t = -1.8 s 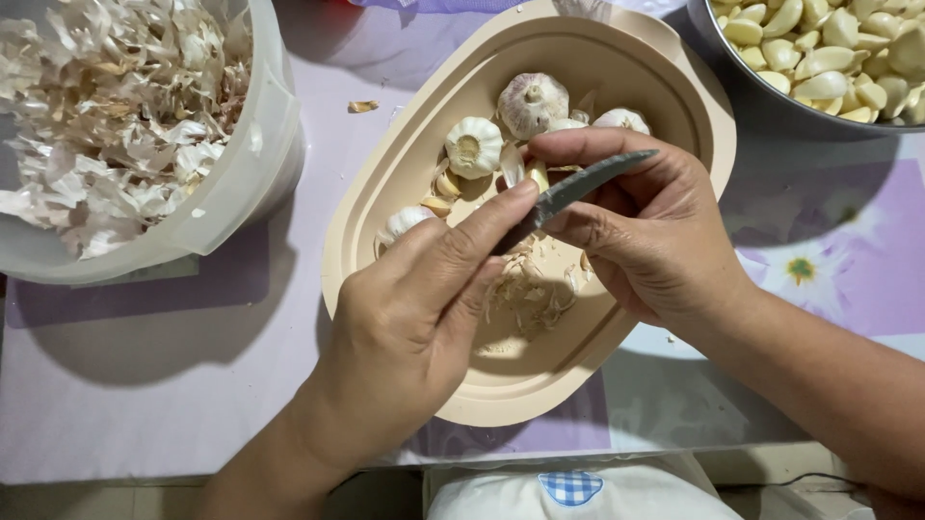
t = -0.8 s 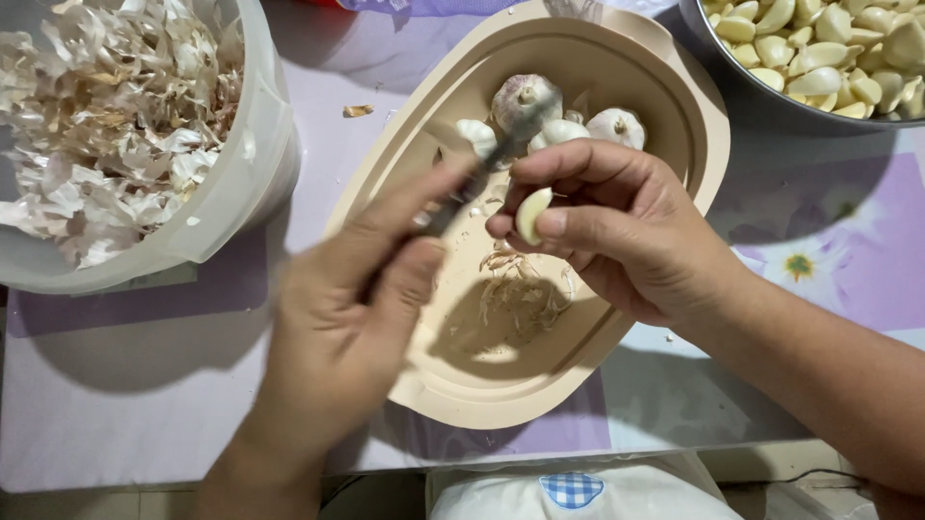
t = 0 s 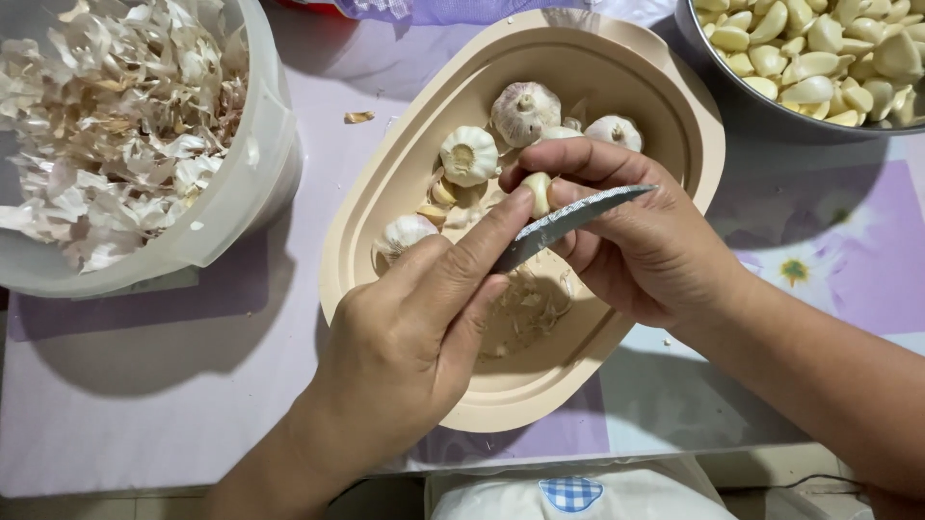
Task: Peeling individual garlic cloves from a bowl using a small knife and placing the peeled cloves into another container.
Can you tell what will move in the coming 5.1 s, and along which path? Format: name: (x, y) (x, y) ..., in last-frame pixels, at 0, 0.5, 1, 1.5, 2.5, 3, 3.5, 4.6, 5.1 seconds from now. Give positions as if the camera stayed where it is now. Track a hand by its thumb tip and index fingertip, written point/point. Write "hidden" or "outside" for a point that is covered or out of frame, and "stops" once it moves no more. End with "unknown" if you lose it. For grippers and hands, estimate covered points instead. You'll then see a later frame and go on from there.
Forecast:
small knife: (546, 230) (553, 213) (537, 229) (530, 195) (474, 180) (536, 229) (543, 202) (451, 177) (460, 199)
garlic clove: (536, 194) (535, 190) (536, 192) (532, 215) (528, 193) (536, 195) (534, 192) hidden hidden
left hand: (498, 280)/(517, 209) (465, 286)/(516, 213) (489, 281)/(507, 201) (460, 283)/(486, 201) (438, 257)/(448, 168) (487, 281)/(508, 201) (474, 289)/(503, 204) (414, 237)/(435, 167) (427, 244)/(441, 176)
right hand: (559, 189)/(530, 161) (558, 201)/(535, 166) (561, 213)/(528, 152) (553, 212)/(532, 155) (551, 213)/(521, 147) (553, 237)/(533, 165) (542, 226)/(533, 171) (768, 10)/(769, 35) (549, 233)/(534, 217)

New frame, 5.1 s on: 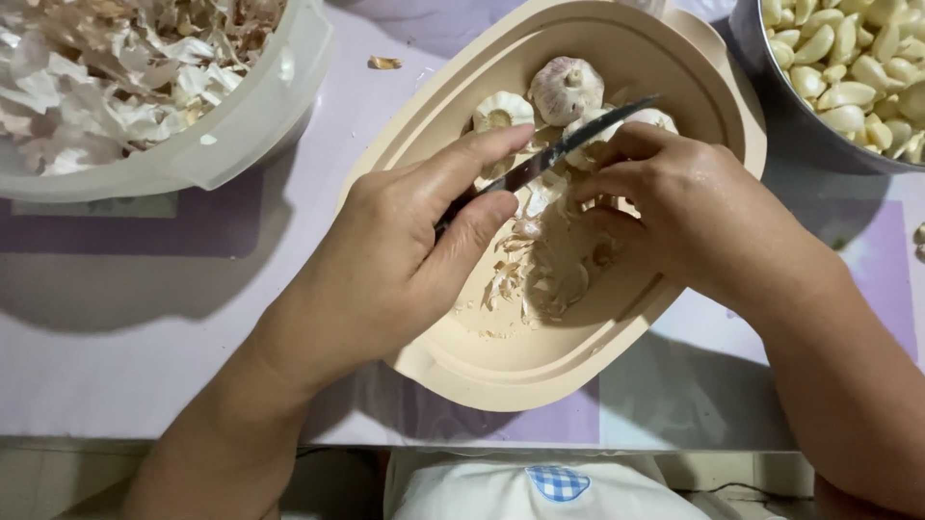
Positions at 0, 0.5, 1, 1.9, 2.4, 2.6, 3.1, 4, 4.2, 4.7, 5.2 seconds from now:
small knife: (549, 156) (499, 111) (488, 132) (580, 188) (586, 187) (592, 191) (599, 192) (600, 188) (601, 186) (506, 87) (532, 149)
garlic clove: hidden hidden hidden (554, 183) (575, 165) (579, 169) (586, 170) hidden hidden (577, 193) (582, 161)
left hand: (506, 200)/(527, 128) (461, 173)/(482, 88) (456, 182)/(486, 98) (533, 235)/(562, 139) (534, 245)/(564, 141) (543, 244)/(563, 126) (546, 247)/(573, 136) (535, 245)/(570, 167) (536, 248)/(569, 169) (469, 165)/(494, 96) (498, 207)/(520, 135)
right hand: (588, 218)/(575, 199) (490, 205)/(483, 200) (508, 251)/(489, 231) (582, 174)/(556, 153) (608, 179)/(563, 135) (615, 178)/(569, 135) (617, 177)/(581, 136) (587, 214)/(556, 154) (596, 210)/(561, 150) (603, 213)/(578, 161) (606, 176)/(578, 115)

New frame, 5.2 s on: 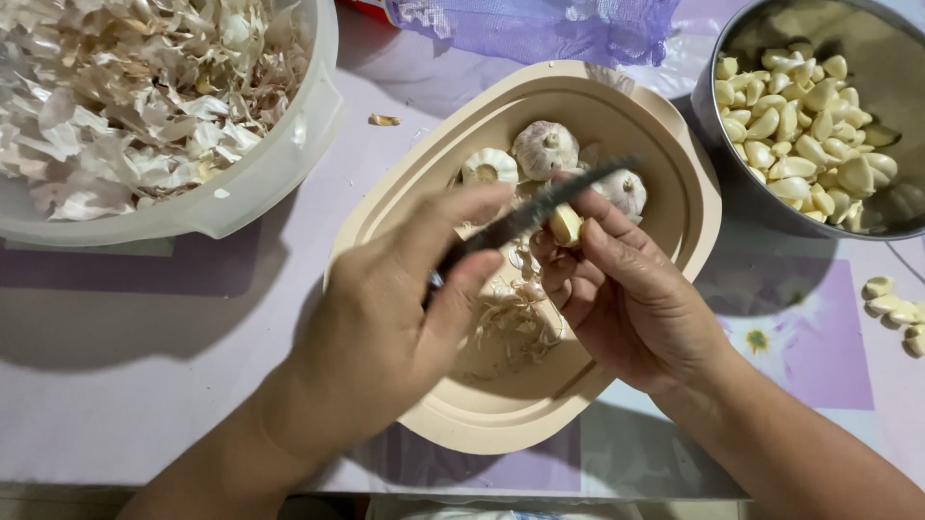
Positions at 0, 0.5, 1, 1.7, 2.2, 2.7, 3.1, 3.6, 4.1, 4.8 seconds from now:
small knife: (520, 220) (580, 263) (592, 255) (549, 218) (578, 268) (588, 248) (572, 240) (567, 257) (545, 209) (558, 255)
garlic clove: (564, 224) (564, 218) (565, 226) (568, 236) (573, 236) (576, 236) (575, 234) (574, 232) (553, 253) (564, 233)
left hand: (489, 267)/(510, 208) (533, 310)/(567, 223) (501, 306)/(562, 236) (491, 280)/(520, 200) (527, 311)/(558, 221) (498, 291)/(559, 232) (520, 296)/(556, 220) (501, 303)/(548, 233) (490, 269)/(520, 194) (509, 297)/(548, 221)
right hand: (585, 238)/(560, 183) (591, 252)/(558, 193) (582, 269)/(561, 203) (579, 251)/(564, 207) (585, 256)/(575, 210) (580, 261)/(576, 216) (572, 261)/(565, 218) (584, 257)/(568, 212) (564, 263)/(559, 227) (581, 260)/(574, 225)

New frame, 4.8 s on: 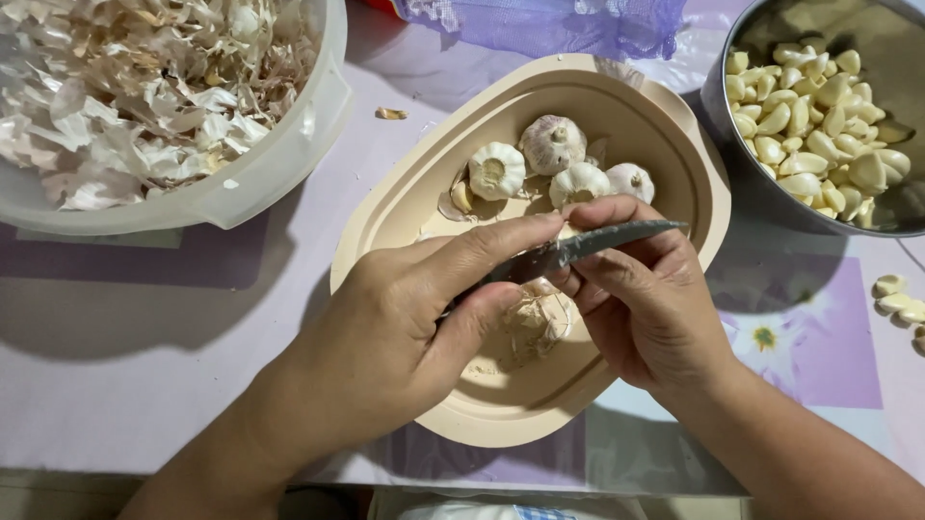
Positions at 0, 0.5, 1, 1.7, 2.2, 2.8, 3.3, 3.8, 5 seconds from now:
small knife: (564, 251) (566, 236) (576, 236) (601, 322) (583, 302) (519, 220) (507, 203) (492, 211) (594, 262)
garlic clove: (569, 230) (576, 227) (581, 228) (578, 213) (598, 198) hidden hidden hidden hidden
garlic clove: (461, 195) (461, 195) (461, 195) (461, 195) (461, 195) hidden hidden hidden (601, 234)
left hand: (513, 293)/(554, 217) (511, 283)/(560, 227) (515, 279)/(570, 231) (541, 357)/(602, 299) (527, 333)/(582, 297) (472, 268)/(512, 210) (458, 250)/(500, 185) (459, 259)/(506, 202) (543, 306)/(576, 229)
right hand: (587, 256)/(580, 222) (601, 230)/(592, 207) (596, 251)/(589, 198) (600, 222)/(581, 190) (616, 207)/(598, 167) (693, 145)/(684, 129) (504, 224)/(511, 220) (540, 235)/(523, 229) (567, 267)/(582, 232)

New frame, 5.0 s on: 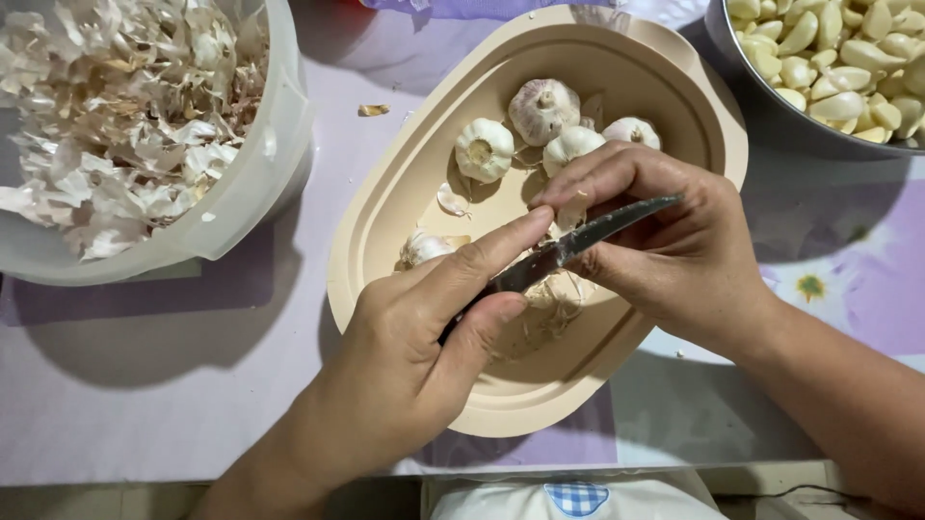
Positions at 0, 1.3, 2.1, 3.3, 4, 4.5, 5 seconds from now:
small knife: (564, 248) (548, 239) (475, 182) (465, 165) (584, 255) (578, 245) (443, 163)
garlic clove: (571, 215) (556, 258) (568, 201) (555, 238) (565, 209) (561, 204) (551, 241)
left hand: (515, 303)/(540, 215) (505, 299)/(533, 237) (449, 249)/(450, 159) (443, 247)/(442, 159) (532, 304)/(557, 222) (471, 299)/(551, 233) (427, 241)/(429, 153)
right hand: (552, 251)/(564, 211) (559, 269)/(551, 218) (584, 225)/(554, 154) (574, 254)/(538, 193) (583, 214)/(553, 176) (585, 224)/(550, 180) (575, 248)/(538, 193)

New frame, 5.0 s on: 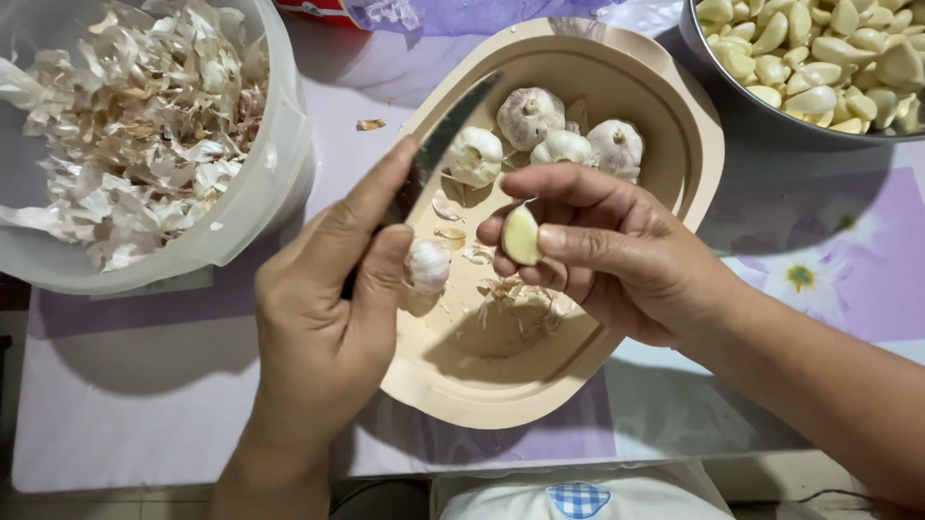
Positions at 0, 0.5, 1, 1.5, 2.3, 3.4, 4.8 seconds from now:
small knife: (421, 169) (489, 221) (540, 244) (541, 221) (546, 237) (427, 163) (521, 235)
garlic clove: (520, 235) (537, 205) (535, 210) (534, 207) (540, 219) (535, 206) (536, 207)
left hand: (409, 240)/(407, 160) (466, 274)/(473, 192) (500, 288)/(512, 211) (471, 288)/(511, 215) (489, 304)/(522, 230) (409, 238)/(402, 149) (483, 299)/(507, 219)
right hand: (549, 243)/(513, 194) (559, 212)/(534, 158) (561, 213)/(524, 174) (559, 232)/(535, 185) (549, 254)/(529, 199) (568, 213)/(528, 169) (565, 223)/(524, 176)

